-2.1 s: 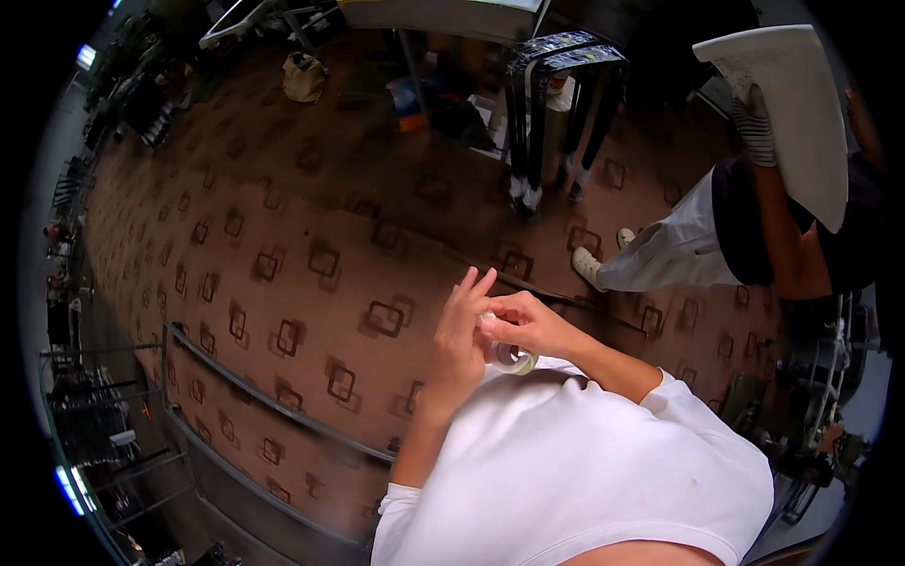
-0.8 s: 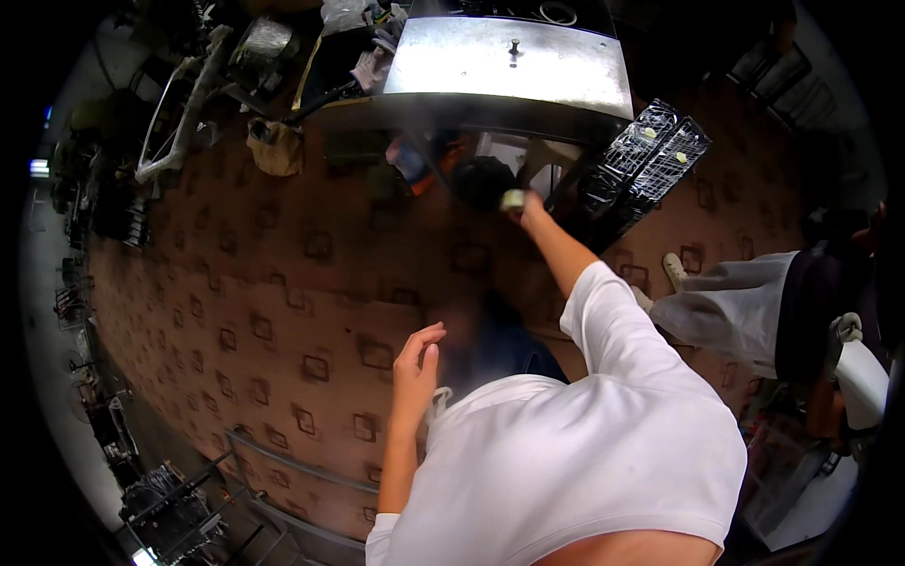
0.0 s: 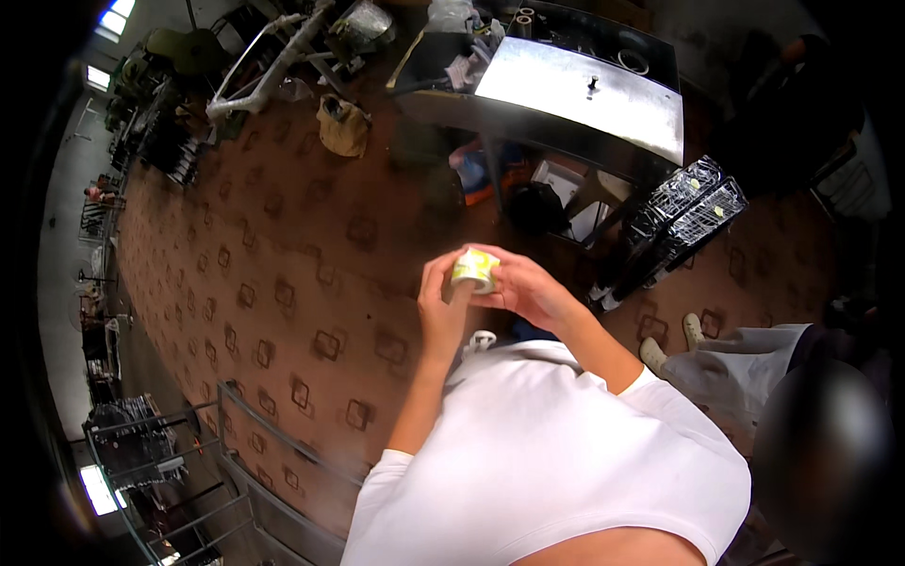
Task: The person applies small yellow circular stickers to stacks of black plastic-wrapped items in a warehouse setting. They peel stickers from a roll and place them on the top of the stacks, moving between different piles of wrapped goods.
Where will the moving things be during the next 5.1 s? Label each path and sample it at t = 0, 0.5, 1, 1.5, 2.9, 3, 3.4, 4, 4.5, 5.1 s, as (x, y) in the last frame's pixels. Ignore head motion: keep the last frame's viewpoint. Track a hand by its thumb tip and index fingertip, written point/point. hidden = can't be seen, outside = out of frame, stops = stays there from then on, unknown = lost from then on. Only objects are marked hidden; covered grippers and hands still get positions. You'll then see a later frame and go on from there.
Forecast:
roll of yellow stickers: (475, 270) (506, 257) (482, 280) (413, 386) outside outside (228, 553) (298, 421) (353, 429) (418, 363)
left hand: (469, 281)/(462, 258) (503, 279)/(495, 249) (482, 288)/(471, 282) (404, 386)/(403, 385) unknown
right hand: (496, 267)/(468, 253) (514, 266)/(493, 240) (486, 281)/(468, 276) (412, 378)/(401, 375) outside outside (237, 558)/(211, 540) (294, 422)/(292, 417) (363, 410)/(351, 414) (416, 377)/(425, 343)

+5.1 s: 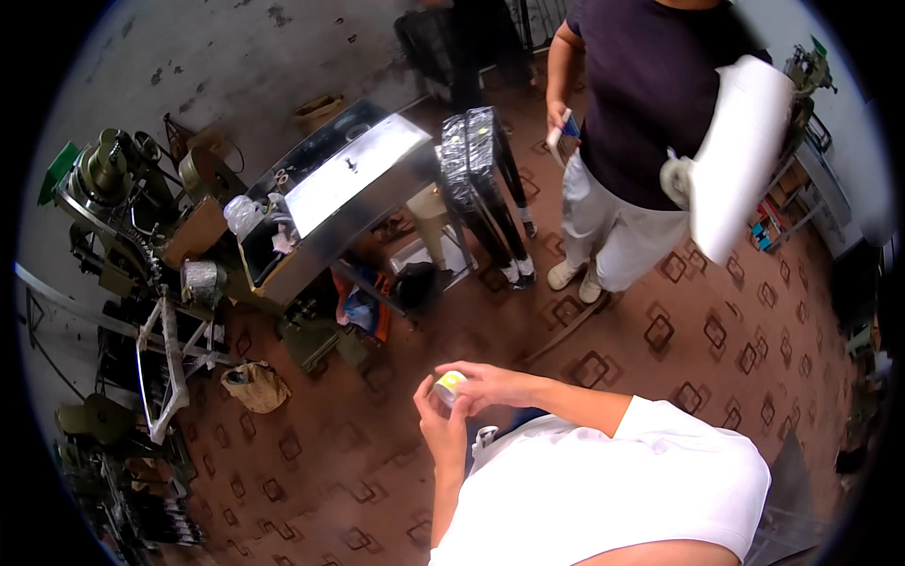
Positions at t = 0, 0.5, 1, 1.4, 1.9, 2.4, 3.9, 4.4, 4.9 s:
roll of yellow stickers: (451, 388) (340, 341) (298, 250) (276, 187) hidden hidden hidden hidden (265, 173)
left hand: (463, 392)/(435, 376) (345, 352)/(325, 337) (282, 294)/(276, 281) (265, 264)/(263, 258) (274, 285)/(272, 279) (291, 414)/(290, 410) (276, 280)/(278, 273) (269, 245)/(272, 239) (290, 237)/(292, 231)
right hand: (457, 388)/(440, 376) (338, 344)/(339, 345) (294, 256)/(299, 244) (278, 194)/(277, 178) (253, 230)/(248, 231) (284, 403)/(287, 406) (284, 190)/(283, 190) (292, 214)/(292, 216) (269, 178)/(268, 167)

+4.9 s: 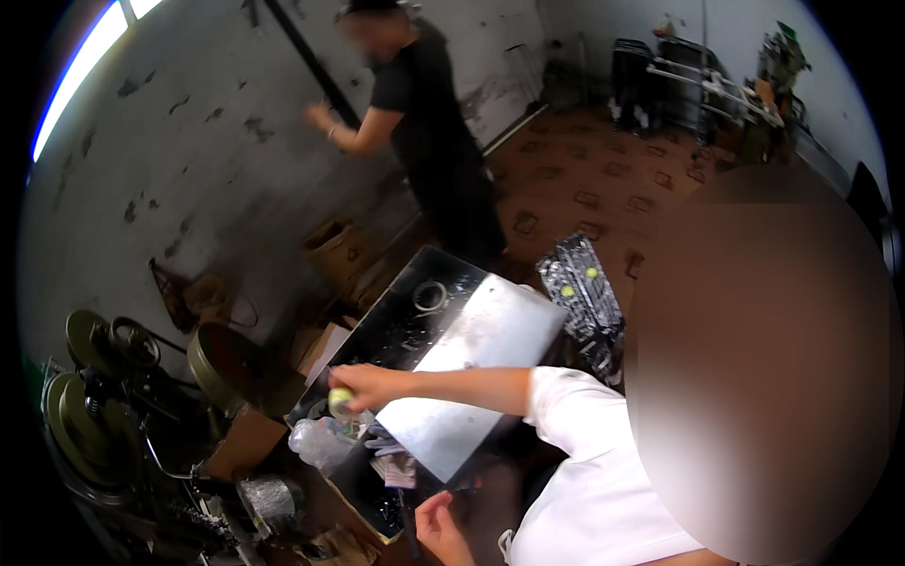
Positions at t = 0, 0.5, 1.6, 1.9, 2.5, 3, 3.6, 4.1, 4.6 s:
roll of yellow stickers: (342, 403) (646, 466) (753, 202) (732, 158) (693, 101) (662, 81) (641, 64) (625, 60) (586, 52)
left hand: (443, 504)/(440, 494) (645, 466)/(642, 451) (753, 206)/(750, 195) (731, 161)/(728, 153) (691, 101)/(688, 98) (664, 82)/(659, 76) (641, 67)/(638, 65) (631, 62)/(628, 56) (589, 54)/(584, 50)
right hand: (353, 411)/(341, 392) (645, 473)/(647, 458) (758, 205)/(749, 203) (734, 159)/(729, 158) (695, 103)/(689, 101) (665, 84)/(662, 83) (646, 62)/(640, 63) (629, 61)/(626, 64) (591, 51)/(587, 54)

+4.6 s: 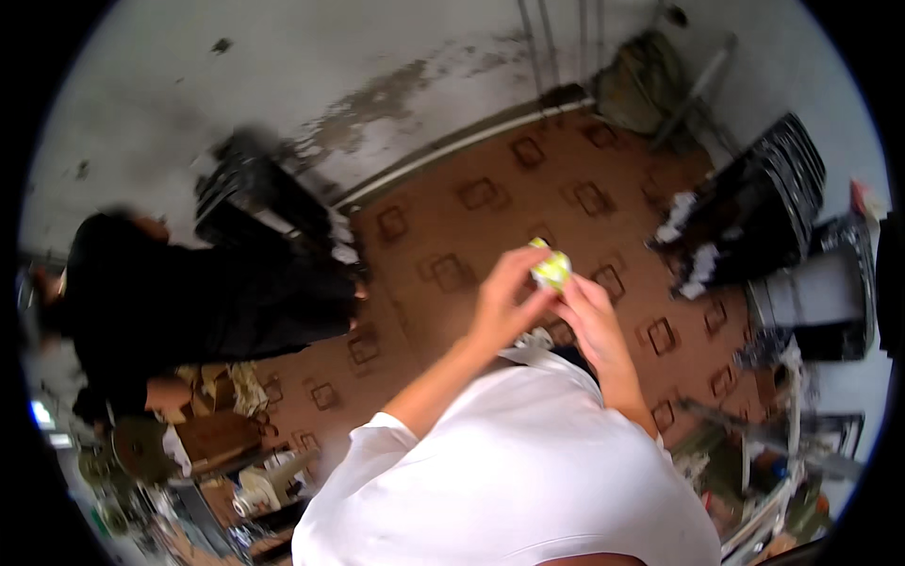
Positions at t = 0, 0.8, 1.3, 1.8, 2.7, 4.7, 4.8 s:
roll of yellow stickers: (552, 269) (441, 80) (385, 91) (312, 105) (271, 138) outside outside
left hand: (551, 292)/(549, 257) (442, 92)/(435, 77) (374, 97)/(375, 99) (246, 178)/(247, 179) (270, 149)/(267, 156) outside outside
right hand: (570, 283)/(549, 277) (448, 85)/(445, 96) (392, 88)/(393, 97) (315, 98)/(316, 108) (275, 129)/(278, 141) outside outside

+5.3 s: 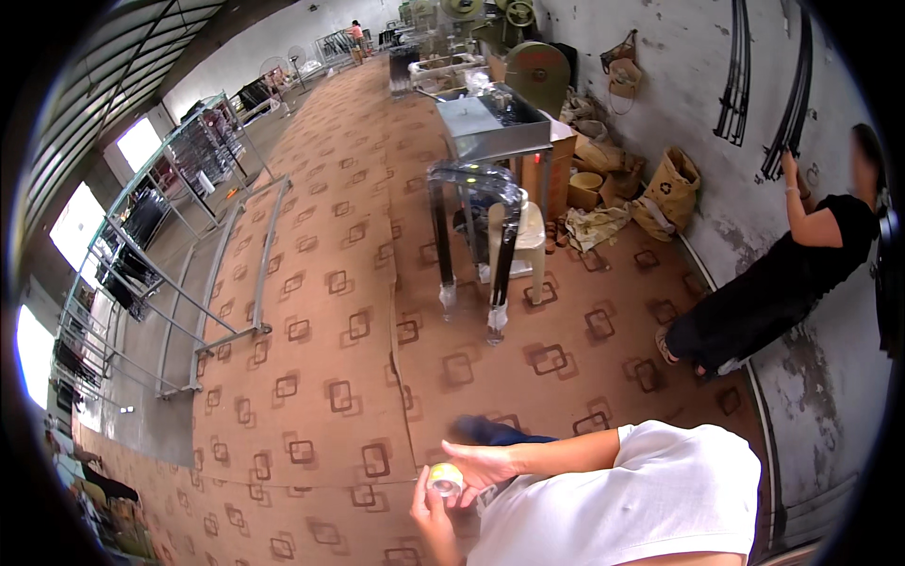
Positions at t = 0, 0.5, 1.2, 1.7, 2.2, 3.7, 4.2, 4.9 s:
roll of yellow stickers: (444, 481) (307, 436) (241, 296) (238, 260) (264, 196) (352, 90) (373, 75) (383, 66)
left hand: (432, 487)/(428, 470) (303, 433)/(299, 422) (244, 300)/(243, 292) (235, 258)/(238, 254) (261, 197)/(263, 192) (351, 91)/(353, 89) (373, 75)/(375, 74) (382, 65)/(385, 65)
right hand: (441, 446)/(436, 488) (298, 426)/(301, 443) (238, 295)/(236, 300) (236, 258)/(238, 266) (262, 193)/(260, 201) (352, 90)/(350, 93) (373, 74)/(372, 77) (383, 65)/(381, 68)

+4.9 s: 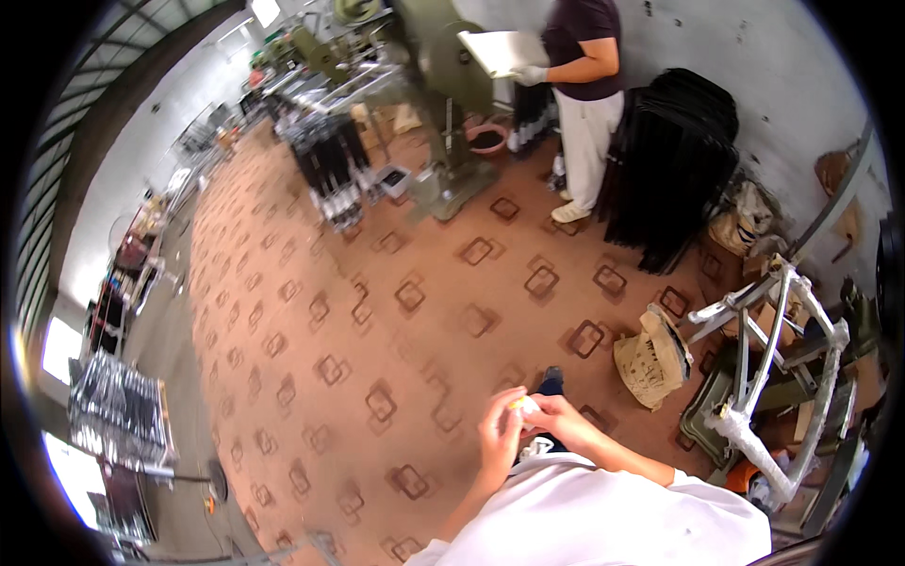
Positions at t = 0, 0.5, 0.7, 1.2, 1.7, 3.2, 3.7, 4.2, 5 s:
roll of yellow stickers: (523, 408) (527, 257) (539, 234) (515, 170) (558, 135) (604, 85) (620, 102) (620, 93) (609, 87)
left hand: (518, 409)/(521, 394) (522, 258)/(524, 247) (535, 233)/(538, 225) (512, 170)/(518, 165) (556, 131)/(559, 130) (602, 82)/(600, 83) (618, 99)/(615, 101) (619, 88)/(615, 88) (605, 85)/(612, 83)
right hand: (523, 410)/(511, 416) (528, 252)/(514, 266) (539, 228)/(528, 241) (514, 166)/(507, 175) (558, 135)/(552, 140) (604, 83)/(600, 89) (620, 101)/(616, 106) (621, 90)/(614, 96) (613, 88)/(605, 90)

